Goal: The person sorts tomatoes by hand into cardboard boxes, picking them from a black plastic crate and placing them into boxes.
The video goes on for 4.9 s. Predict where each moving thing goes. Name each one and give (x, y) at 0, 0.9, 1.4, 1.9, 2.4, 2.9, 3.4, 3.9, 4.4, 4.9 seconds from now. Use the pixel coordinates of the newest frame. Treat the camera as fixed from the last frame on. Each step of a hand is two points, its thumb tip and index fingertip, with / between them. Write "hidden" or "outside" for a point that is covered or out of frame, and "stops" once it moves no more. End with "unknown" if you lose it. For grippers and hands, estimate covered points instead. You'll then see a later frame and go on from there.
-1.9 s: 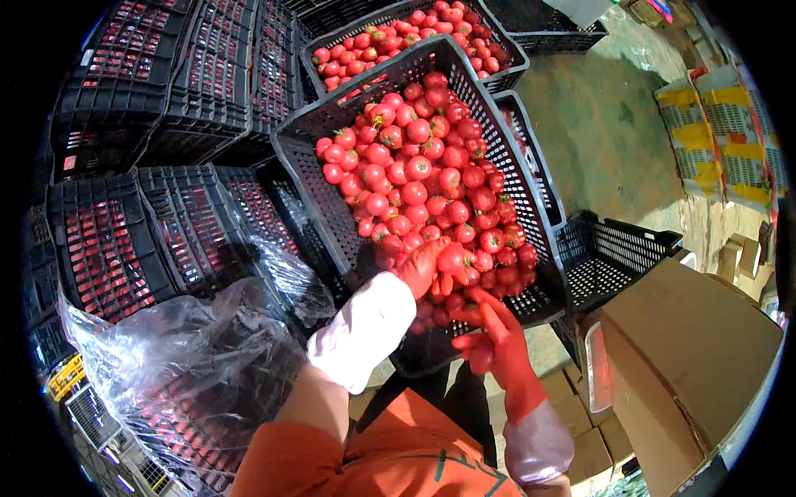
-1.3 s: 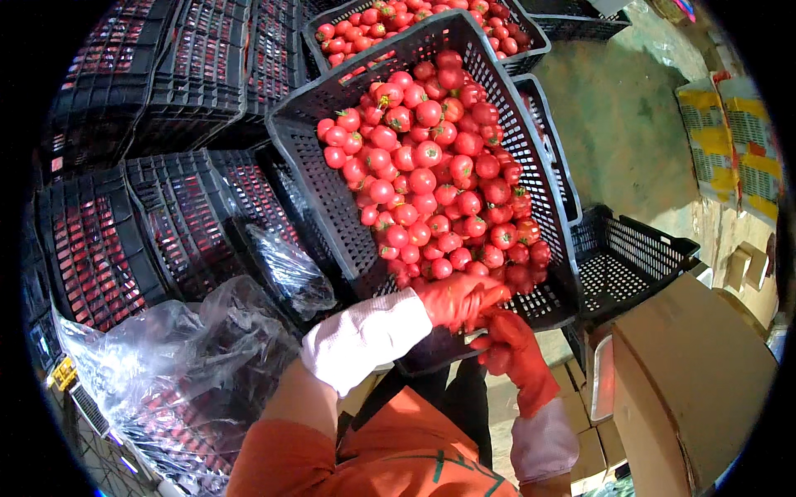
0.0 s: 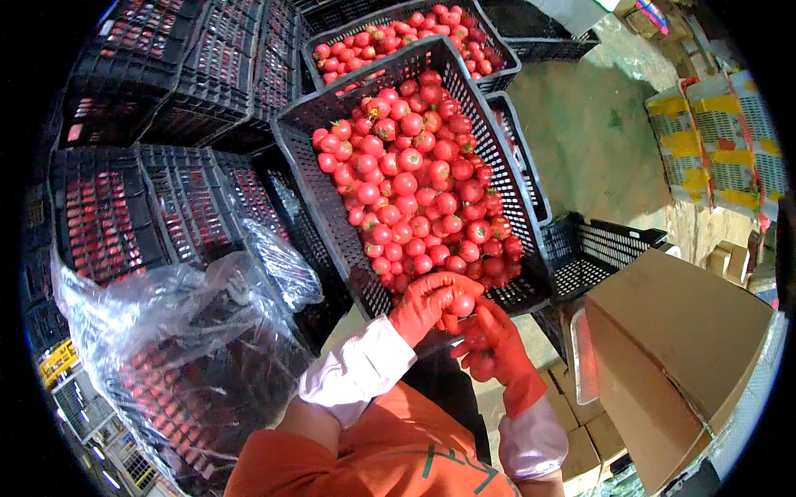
handful of red tomatoes: (479, 354) (495, 486) outside (499, 491) (486, 393) (493, 415) (528, 408) (500, 382) (505, 352) (705, 474)
red tomato: (461, 304) (486, 472) (481, 494) (498, 477) hidden hidden hidden hidden hidden hidden
pair of red tomatoes: hidden hidden hidden hidden hidden hidden hidden (385, 213) (442, 258) (718, 444)
left hand: (459, 288)/(474, 288) (489, 473)/(504, 441) (477, 492)/(504, 475) (512, 494)/(531, 458) (325, 429)/(326, 423) (359, 383)/(362, 376) (417, 265)/(409, 244) (409, 215)/(390, 205) (457, 250)/(469, 221) unknown
right hand: (486, 309)/(467, 305) (482, 486)/(480, 441) outside/(472, 475) (483, 490)/(486, 460) (474, 372)/(447, 375) (494, 401)/(462, 390) (544, 380)/(517, 373) (517, 351)/(491, 348) (507, 332)/(502, 288) unknown

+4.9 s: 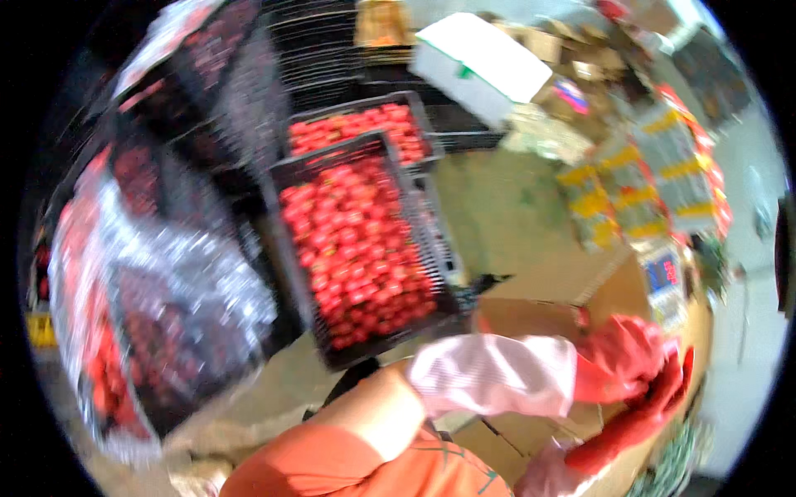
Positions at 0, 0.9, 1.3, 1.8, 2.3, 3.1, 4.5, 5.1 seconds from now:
pair of red tomatoes: hidden (340, 273) (325, 246) (378, 280) (401, 287) (408, 305) hidden hidden
left hand: (643, 393)/(667, 345) (368, 271)/(361, 270) (346, 242)/(331, 240) (383, 266)/(381, 261) (382, 246)/(379, 234) (380, 235)/(370, 217) (448, 247)/(456, 226) (336, 215)/(325, 207)
right hand: (677, 370)/(682, 351) (412, 301)/(406, 296) (400, 290)/(396, 283) (394, 266)/(382, 270) (412, 262)/(392, 269) (422, 279)/(400, 287) (581, 393)/(580, 359) (395, 279)/(395, 271)

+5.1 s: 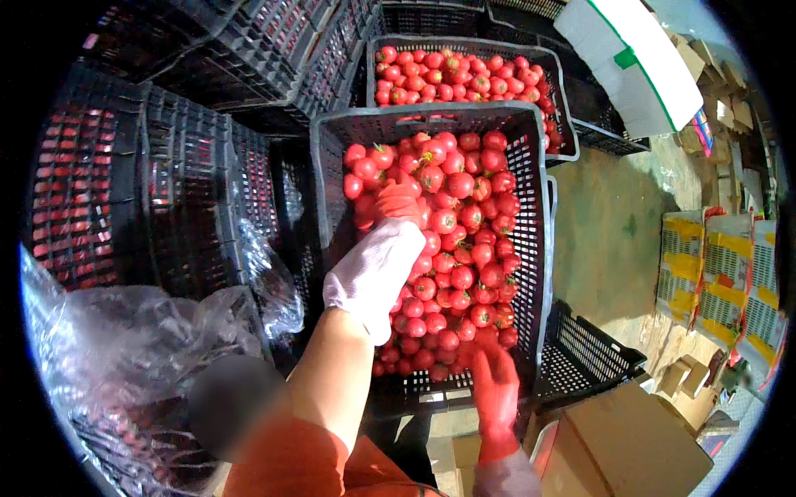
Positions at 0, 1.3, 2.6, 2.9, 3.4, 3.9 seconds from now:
handful of red tomatoes: (398, 199) (427, 265) outside outside outside hidden
handful of red tomatoes: hidden (508, 304) outside outside outside hidden
left hand: (421, 200)/(409, 183) (441, 250)/(444, 222) outside outside outside (516, 427)/(529, 412)
right hand: (481, 354)/(484, 338) (492, 295)/(491, 286) outside outside unknown

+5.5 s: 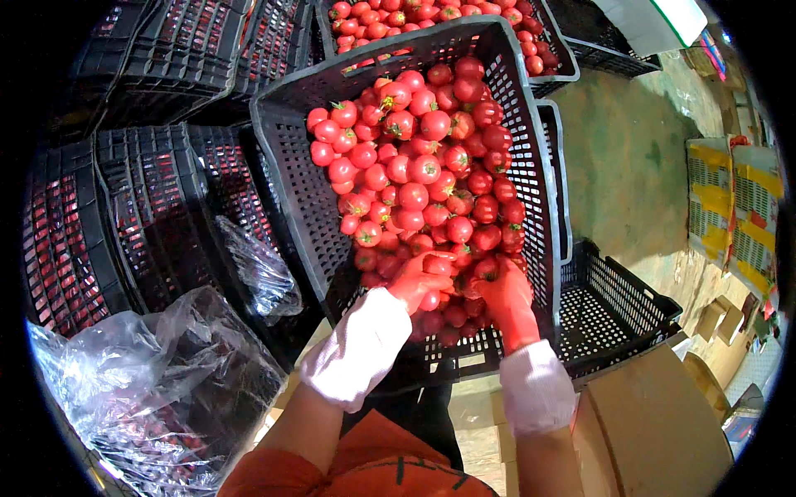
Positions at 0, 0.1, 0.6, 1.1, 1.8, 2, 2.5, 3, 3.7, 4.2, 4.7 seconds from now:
handful of red tomatoes: (433, 282) (453, 281) (455, 280) (429, 391) hidden outside hidden hidden hidden hidden hidden
handful of red tomatoes: (488, 280) (515, 275) (502, 272) (535, 387) hidden outside hidden hidden hidden hidden hidden
left hand: (462, 279)/(465, 262) (468, 270)/(479, 262) (445, 274)/(467, 276) (372, 381)/(473, 362) unknown
right hand: (486, 285)/(505, 266) (506, 266)/(511, 256) (520, 230)/(485, 227) (602, 380)/(539, 344) unknown

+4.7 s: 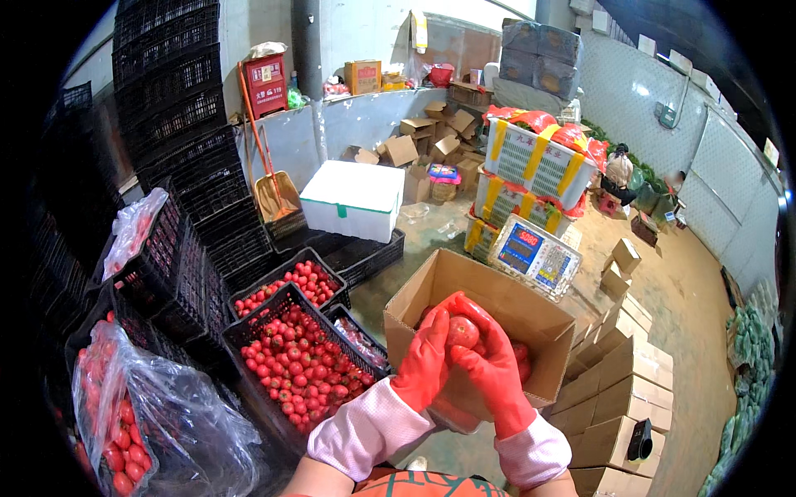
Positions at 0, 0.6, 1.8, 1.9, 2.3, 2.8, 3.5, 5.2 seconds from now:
handful of red tomatoes: (461, 333) (377, 360) (371, 397) (372, 396) (369, 398) (372, 385) (366, 392) hidden
left hand: (450, 316)/(461, 298) (376, 361)/(375, 335) (377, 386)/(385, 382) (378, 385)/(382, 376) (351, 378)/(386, 387) (343, 374)/(364, 372) (341, 374)/(382, 398) outside/(301, 493)
right hand: (458, 355)/(460, 307) (376, 352)/(370, 360) (367, 411)/(341, 375) (362, 419)/(344, 381) (367, 373)/(353, 374) (350, 397)/(353, 357) (365, 378)/(356, 367) (322, 429)/(315, 427)

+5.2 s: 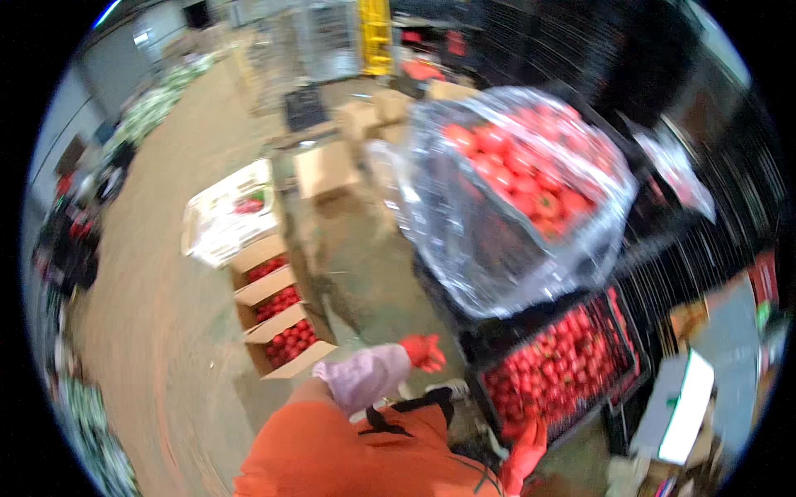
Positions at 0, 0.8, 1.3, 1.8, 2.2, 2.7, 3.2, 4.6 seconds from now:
red tomato: hidden hidden hidden (512, 356) (533, 417) (521, 430) (526, 416) (496, 439)
red tomato: hidden hidden hidden hidden hidden (522, 360) (530, 397) (504, 434)
left hand: (435, 347)/(439, 346) (531, 404)/(530, 396) (528, 331)/(547, 327) (509, 372)/(520, 357) (536, 426)/(550, 413) (524, 371)/(524, 360) (527, 408)/(537, 400) (496, 431)/(497, 429)
right hand: (533, 419)/(531, 407) (498, 466)/(507, 462) (512, 442)/(518, 438) (522, 429)/(527, 424) (545, 423)/(538, 413) (531, 422)/(524, 416) (538, 406)/(537, 404) (521, 439)/(497, 420)

